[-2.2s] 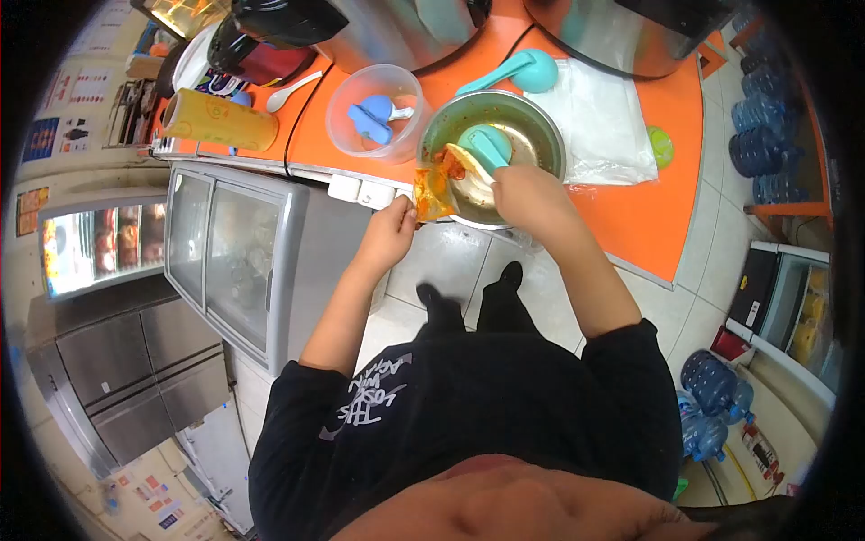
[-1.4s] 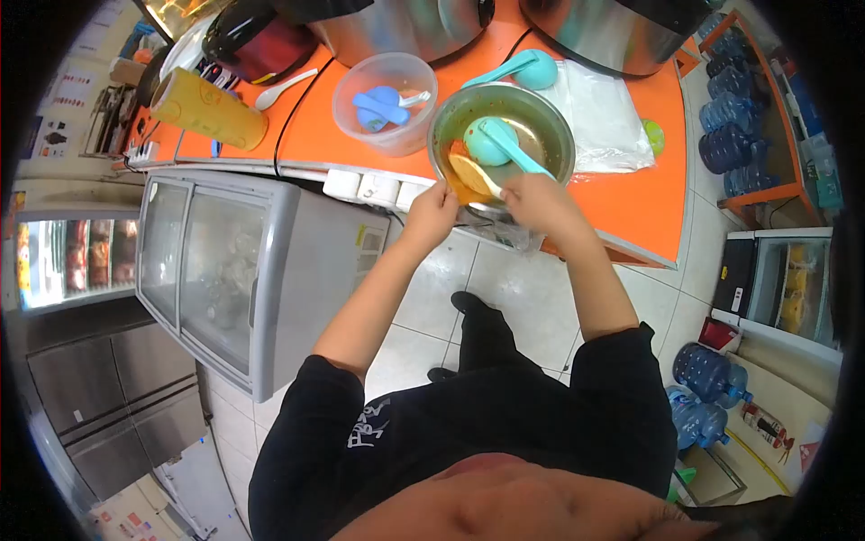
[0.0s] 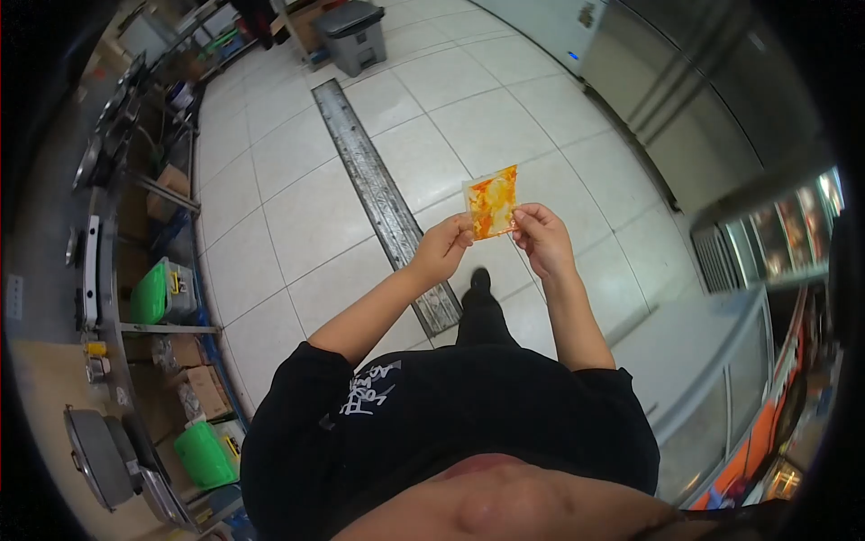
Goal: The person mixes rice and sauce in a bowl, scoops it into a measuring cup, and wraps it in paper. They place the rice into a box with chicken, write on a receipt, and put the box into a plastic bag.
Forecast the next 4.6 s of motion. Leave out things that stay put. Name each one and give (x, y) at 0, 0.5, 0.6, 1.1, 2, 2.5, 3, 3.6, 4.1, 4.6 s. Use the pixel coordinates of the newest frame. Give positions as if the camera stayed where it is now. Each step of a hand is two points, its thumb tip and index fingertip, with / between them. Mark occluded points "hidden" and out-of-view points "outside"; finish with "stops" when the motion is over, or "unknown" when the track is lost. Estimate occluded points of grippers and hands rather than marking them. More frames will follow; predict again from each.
clear orange sauce packet: (492, 203) (405, 28) (398, 16) outside (316, 10) (337, 23) hidden hidden hidden hidden
left hand: (472, 230)/(473, 229) (368, 236)/(363, 247) (365, 218)/(367, 233) (295, 52)/(296, 55) (298, 41)/(296, 45) (405, 77)/(407, 82) (371, 94)/(374, 103) (504, 101)/(507, 104) (541, 296)/(550, 299) (542, 396)/(548, 392)
right hand: (522, 209)/(517, 207) (417, 23)/(418, 25) (406, 11)/(407, 13) outside (322, 6)/(322, 6) (342, 22)/(342, 23) (324, 41)/(328, 49) (277, 210)/(277, 205) (305, 337)/(304, 330) outside/(399, 538)

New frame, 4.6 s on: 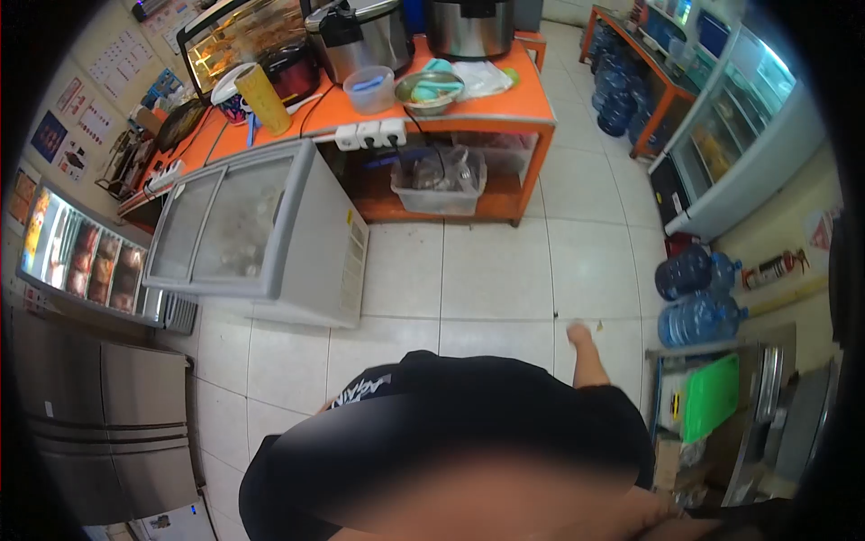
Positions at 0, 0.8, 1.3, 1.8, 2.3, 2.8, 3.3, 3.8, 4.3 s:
clean teal measuring scoop: (435, 68) (436, 59) outside (349, 1) (333, 17) (323, 11) (325, 25) (348, 14) (419, 83)
silver rice cooker lid with black handle: (351, 11) (351, 11) outside hidden hidden hidden outside outside (346, 12)
left hand: (368, 385)/(364, 380) (338, 48)/(330, 39) outside unknown
right hand: (561, 319)/(560, 325) (417, 76)/(422, 79) (439, 15)/(427, 4) (368, 5)/(366, 4) (354, 16)/(350, 18) (346, 11)/(336, 8) (342, 25)/(342, 23) (367, 11)/(370, 14) (440, 91)/(433, 79)

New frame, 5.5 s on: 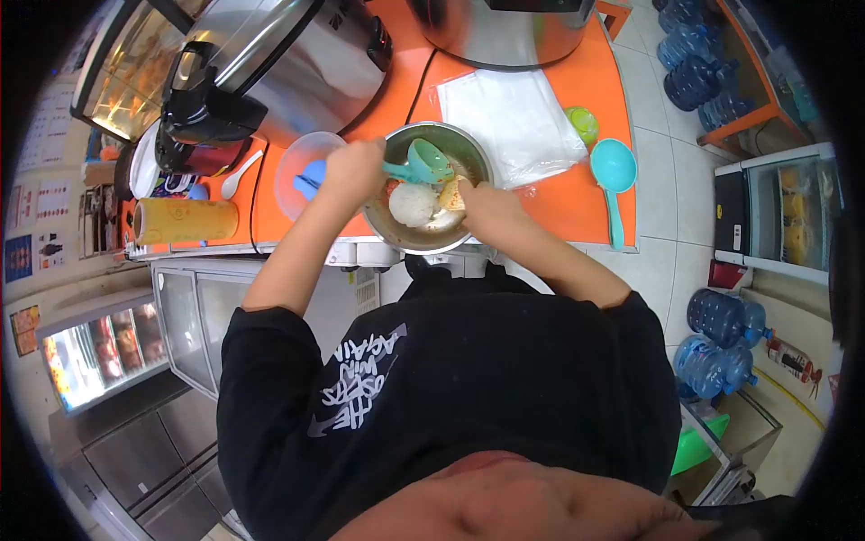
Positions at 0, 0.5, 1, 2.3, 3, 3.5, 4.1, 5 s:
white rice paddle: (454, 195) (444, 172) (423, 181) (424, 203) (420, 189) (441, 227) (446, 187) (396, 197)
sauce-stained teal measuring scoop: (422, 165) (396, 202) (337, 193) (378, 257) (358, 230) (325, 201) (331, 210) (344, 233)
steel mixing bowl: (428, 188) (428, 188) (428, 188) (442, 200) (441, 194) (440, 198) (443, 193) (430, 199)
left hand: (385, 164)/(380, 150) (370, 234)/(370, 249) (352, 256)/(354, 258) (420, 276)/(410, 267) (344, 221)/(346, 209) (389, 230)/(380, 229) (381, 224)/(376, 222) (398, 253)/(388, 251)
right hand: (469, 203)/(471, 185) (483, 205)/(484, 192) (442, 185)/(454, 184) (438, 194)/(457, 212) (429, 197)/(450, 202) (443, 237)/(464, 235) (457, 206)/(467, 206) (392, 188)/(412, 199)

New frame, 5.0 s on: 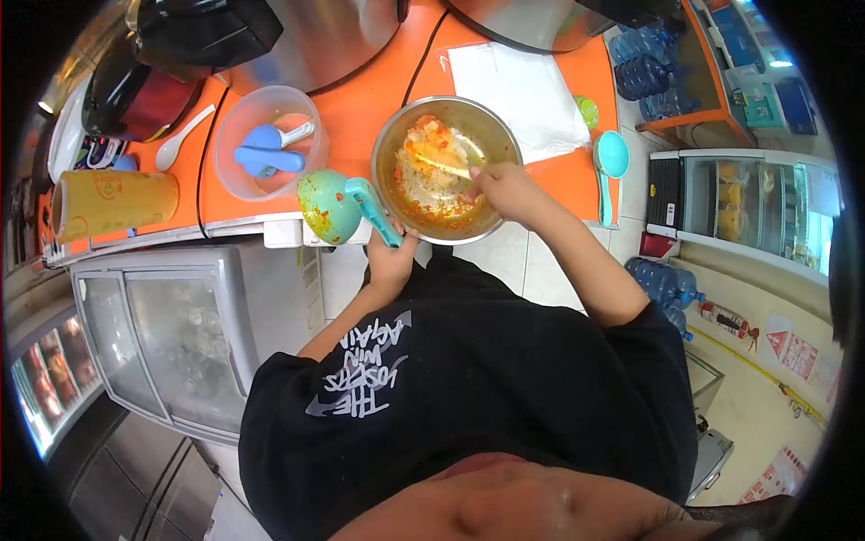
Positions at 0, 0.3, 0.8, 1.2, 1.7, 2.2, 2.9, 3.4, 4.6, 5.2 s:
white rice paddle: (443, 164) (446, 176) (455, 151) (441, 174) (450, 143) (444, 178) (447, 137) (486, 170) (459, 185) (452, 183)
sauce-stained teal measuring scoop: (338, 206) (343, 205) (308, 191) (363, 199) (332, 114) (340, 173) (347, 209) (311, 221) (338, 158) (354, 198)
steel mixing bowl: (447, 169) (451, 169) (442, 170) (458, 161) (461, 158) (461, 163) (454, 169) (437, 162) (473, 165) (458, 163)
left hand: (415, 228)/(401, 227) (419, 230)/(406, 227) (392, 214)/(377, 213) (439, 233)/(425, 231) (386, 166)/(380, 168) (422, 213)/(408, 211) (429, 230)/(414, 228) (406, 218)/(392, 223) (424, 197)/(414, 193) (426, 226)/(412, 223)
right hand: (464, 154)/(468, 168) (457, 189)/(474, 201) (472, 151)/(491, 153) (468, 172)/(473, 192) (471, 145)/(482, 148) (457, 185)/(463, 206) (466, 139)/(461, 156) (506, 166)/(513, 158) (470, 201)/(479, 194) (471, 183)/(485, 186)

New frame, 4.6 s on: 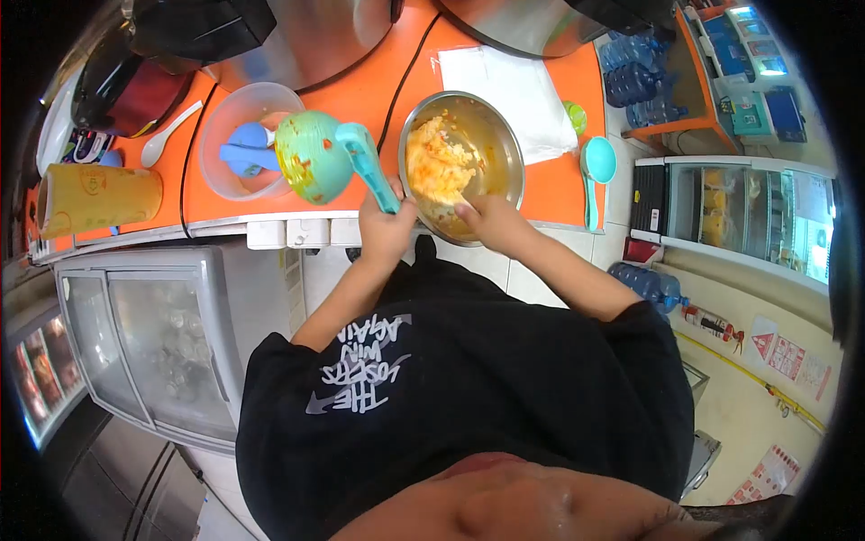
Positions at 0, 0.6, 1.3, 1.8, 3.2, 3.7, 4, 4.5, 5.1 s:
white rice paddle: (446, 188) (438, 186) (468, 179) (457, 169) (479, 159) (417, 158) (442, 147) (434, 164) (478, 136)
sauce-stained teal measuring scoop: (324, 157) (339, 199) (337, 181) (346, 122) (398, 148) (369, 116) (377, 113) (382, 106) (389, 134)
steel mixing bowl: (461, 168) (446, 166) (449, 163) (454, 154) (433, 147) stops
left hand: (411, 199)/(401, 195) (412, 228)/(397, 225) (415, 220)/(402, 217) (406, 194)/(395, 188) (413, 207)/(406, 206) (391, 183)/(371, 173) (394, 188)/(373, 176) (408, 188)/(389, 171) (400, 196)/(384, 189)
right hand: (457, 204)/(466, 197) (458, 186)/(471, 189) (495, 165)/(501, 159) (483, 171)/(486, 159) (525, 195)/(514, 176) (442, 168)/(437, 168) (469, 170)/(468, 169) (449, 145)/(452, 136) (511, 129)/(512, 117)

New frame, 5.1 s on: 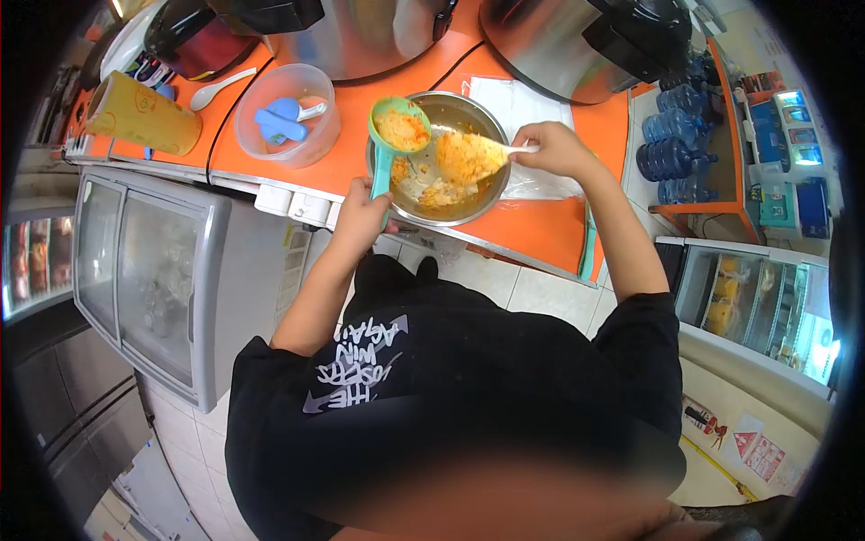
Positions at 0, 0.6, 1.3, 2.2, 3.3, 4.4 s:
white rice paddle: (480, 154) (453, 146) (414, 140) (453, 169) (440, 118) (459, 142)
sauce-stained teal measuring scoop: (397, 133) (403, 143) (389, 113) (389, 116) (357, 141) (366, 104)
left hand: (392, 190)/(381, 181) (399, 196)/(391, 193) (395, 181)/(385, 170) (402, 186)/(391, 173) (385, 202)/(378, 191) (378, 172)/(372, 164)
right hand: (512, 153)/(517, 144) (486, 191)/(483, 172) (437, 138)/(436, 136) (474, 173)/(481, 172) (430, 154)/(452, 159) (488, 135)/(487, 128)

